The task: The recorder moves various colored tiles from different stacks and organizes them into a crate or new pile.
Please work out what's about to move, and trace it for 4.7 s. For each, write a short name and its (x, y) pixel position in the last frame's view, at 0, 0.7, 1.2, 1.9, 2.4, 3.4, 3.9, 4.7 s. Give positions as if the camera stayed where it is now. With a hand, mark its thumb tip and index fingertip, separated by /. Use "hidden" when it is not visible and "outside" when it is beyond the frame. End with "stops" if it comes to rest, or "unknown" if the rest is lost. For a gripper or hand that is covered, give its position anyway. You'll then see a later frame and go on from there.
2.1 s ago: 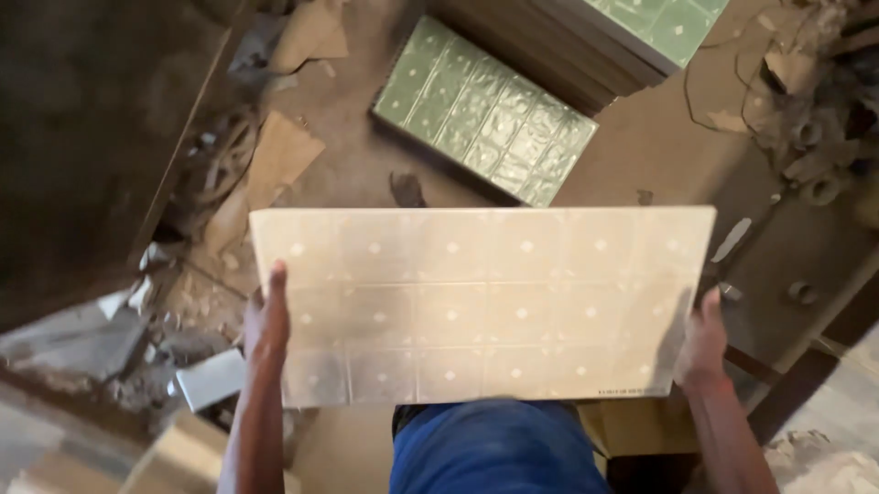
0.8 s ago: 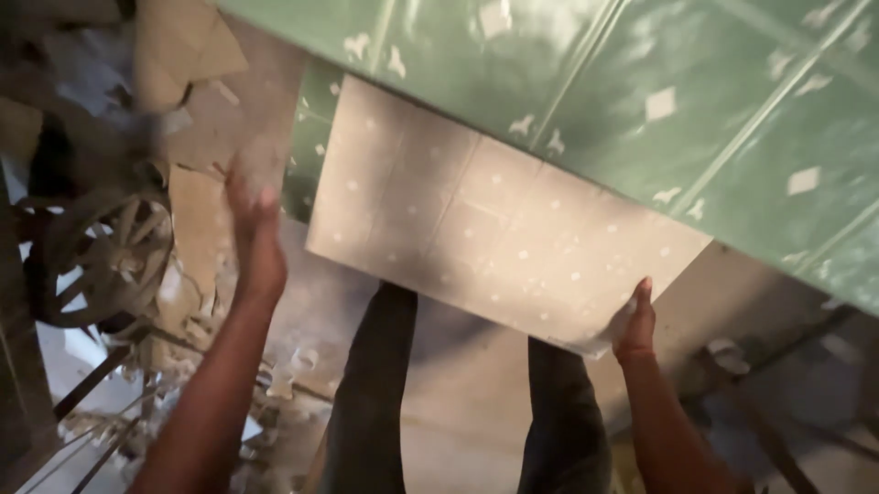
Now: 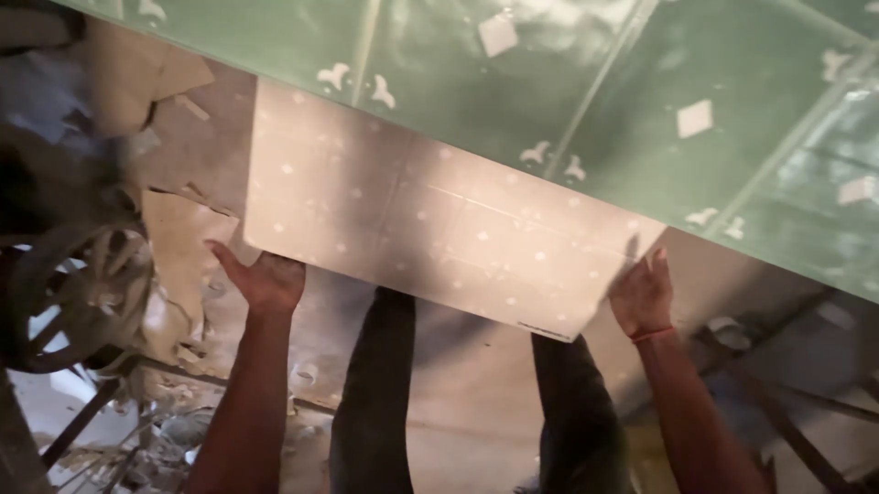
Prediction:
beige patterned tile bundle: (439, 220) (412, 199) (387, 218) (417, 213) (409, 211) stops
left hand: (214, 249)/(279, 220) (449, 279)/(474, 258) (420, 266)/(446, 241) (439, 271)/(459, 251) (428, 316)/(468, 298) outside outside outside
right hand: (658, 252)/(632, 235) (502, 181)/(538, 140) (407, 163)/(425, 108) (622, 235)/(595, 222) (660, 264)/(602, 263) (534, 458)/(545, 424) outside outside

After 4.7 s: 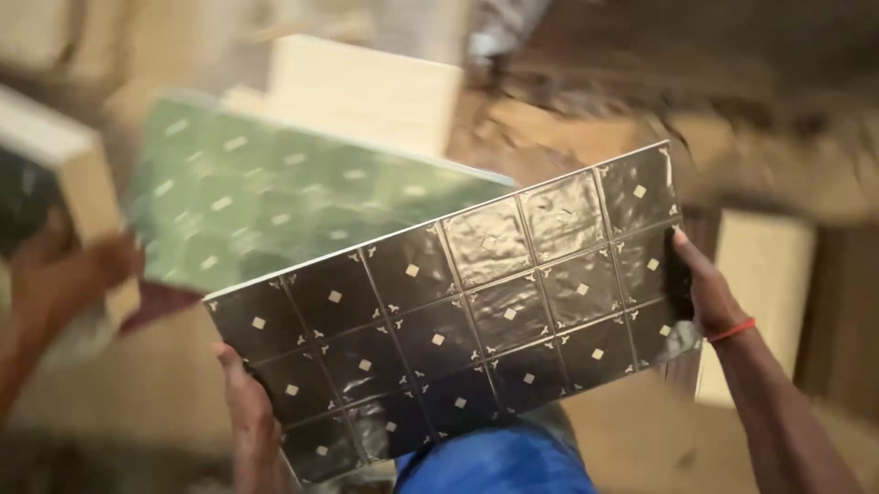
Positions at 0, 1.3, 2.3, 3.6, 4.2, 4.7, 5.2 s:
black patterned tile bundle: (460, 316) (701, 393) (721, 375) (735, 351) stops
black patterned tile bundle: hidden hidden hidden hidden (328, 174) (419, 185) (445, 266)
left hand: (228, 354)/(265, 335) (783, 320)/(746, 306) (649, 332)/(650, 363) (591, 404)/(587, 396) (280, 434)/(309, 395) (298, 282)/(349, 244) (406, 220)/(410, 196)
right hand: (689, 241)/(663, 253) outside/(649, 471) (762, 457)/(774, 472) (687, 490)/(671, 480) (736, 267)/(698, 239) outside (686, 128)/(619, 156)

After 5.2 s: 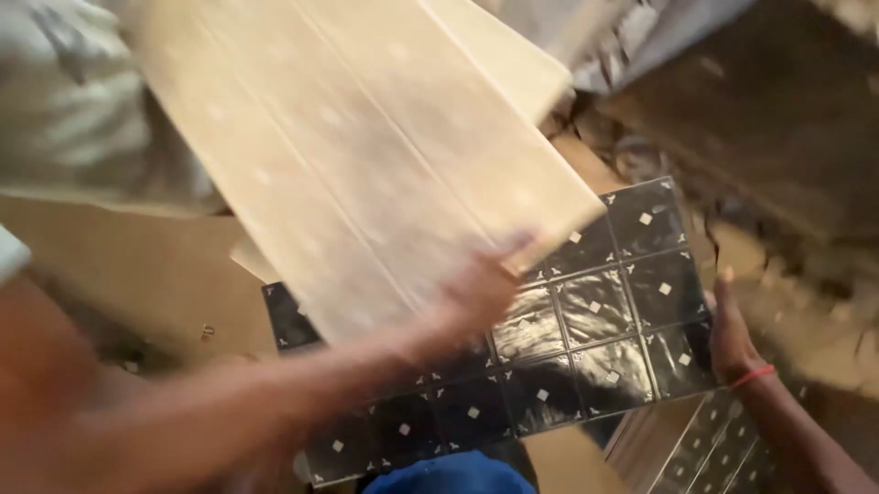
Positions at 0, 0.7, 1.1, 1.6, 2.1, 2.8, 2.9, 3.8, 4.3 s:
black patterned tile bundle: (501, 336) (522, 305) (612, 401) (622, 406) (617, 396) (644, 396) stops
left hand: (484, 293)/(488, 274) (348, 221)/(368, 227) (635, 263)/(611, 270) (658, 313)/(637, 305) (677, 277)/(668, 262) (574, 323)/(566, 356) (558, 342)/(546, 374) (535, 377)/(530, 410) (354, 373)/(385, 375)
right hand: (723, 267)/(663, 275) (765, 362)/(720, 349) outside outside outside outside outside (634, 491)/outside outside

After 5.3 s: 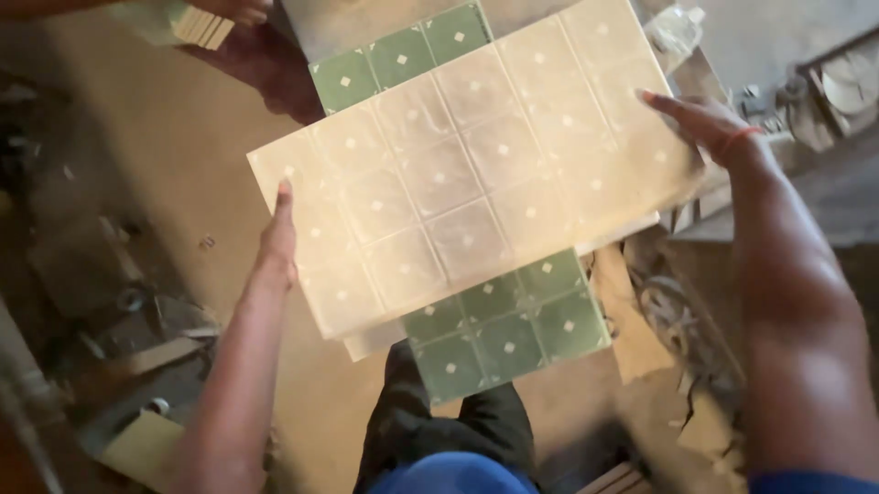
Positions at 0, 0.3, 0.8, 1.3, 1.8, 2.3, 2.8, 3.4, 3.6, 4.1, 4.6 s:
beige patterned tile bundle: (474, 172) (496, 220) (547, 472) (555, 487) outside outside (642, 481) (686, 490) (696, 487) (695, 485) (704, 486)
left hand: (288, 185)/(315, 196) (301, 203)/(306, 217) (510, 233)/(497, 230) (468, 232)/(461, 220) (621, 441)/(604, 408) (676, 433)/(674, 409) (765, 417)/(762, 402) (575, 393)/(561, 410) (576, 404)/(565, 418) (532, 442)/(525, 443) (549, 424)/(545, 425)
right hand: (651, 98)/(669, 100) (662, 198)/(644, 204) outside outside outside outside outside/(484, 492) outside outside outside outside

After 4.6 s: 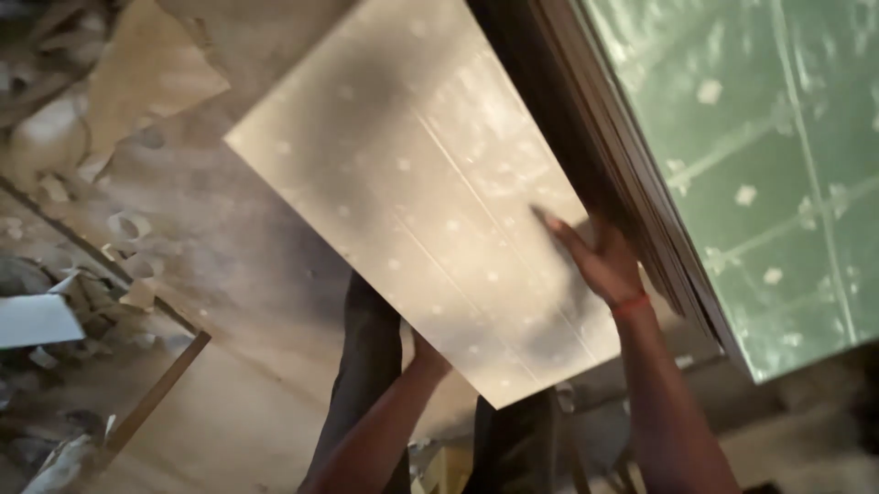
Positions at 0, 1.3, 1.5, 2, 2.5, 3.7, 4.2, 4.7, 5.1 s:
beige patterned tile bundle: (433, 199) (419, 181) (459, 229) stops
left hand: (438, 296)/(450, 279) (392, 265)/(423, 251) (365, 273)/(404, 270) outside/(275, 491) outside outside unknown
right hand: (545, 216)/(568, 178) (603, 325)/(587, 301) (625, 341)/(586, 318) (523, 383)/(513, 351) outside outside outside outside outside

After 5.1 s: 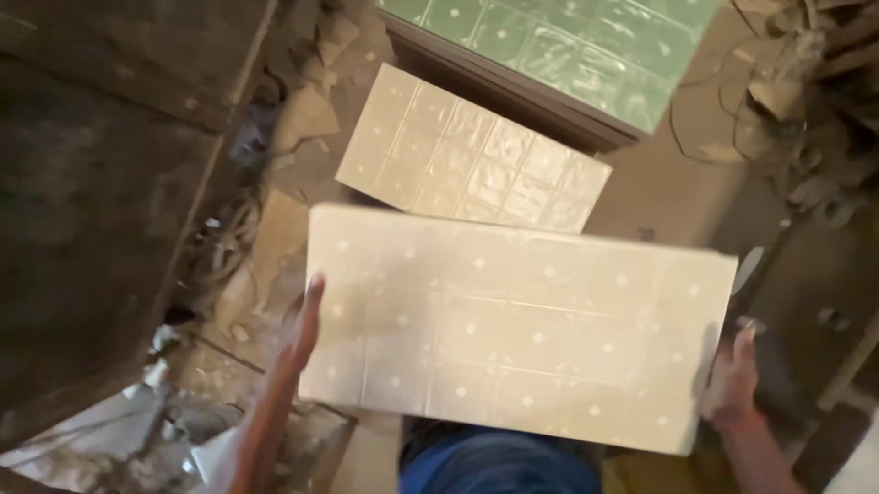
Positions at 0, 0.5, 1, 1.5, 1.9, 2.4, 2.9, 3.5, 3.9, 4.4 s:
beige patterned tile bundle: (511, 329) (507, 186) (475, 160) (452, 143) (442, 152) (438, 153) (461, 163) (461, 163) (461, 163) hidden
left hand: (318, 278)/(319, 280) (397, 143)/(379, 157) (341, 103)/(318, 115) (462, 260)/(492, 255) (492, 253)/(509, 245) (489, 261)/(514, 251) (423, 286)/(456, 272) outside outside outside
right hand: (753, 325)/(690, 313) (667, 243)/(643, 240) (616, 216)/(594, 219) (569, 162)/(594, 130) (566, 158)/(588, 136) (575, 156)/(591, 144) (590, 263)/(590, 258) (530, 268)/(538, 263) outside outside

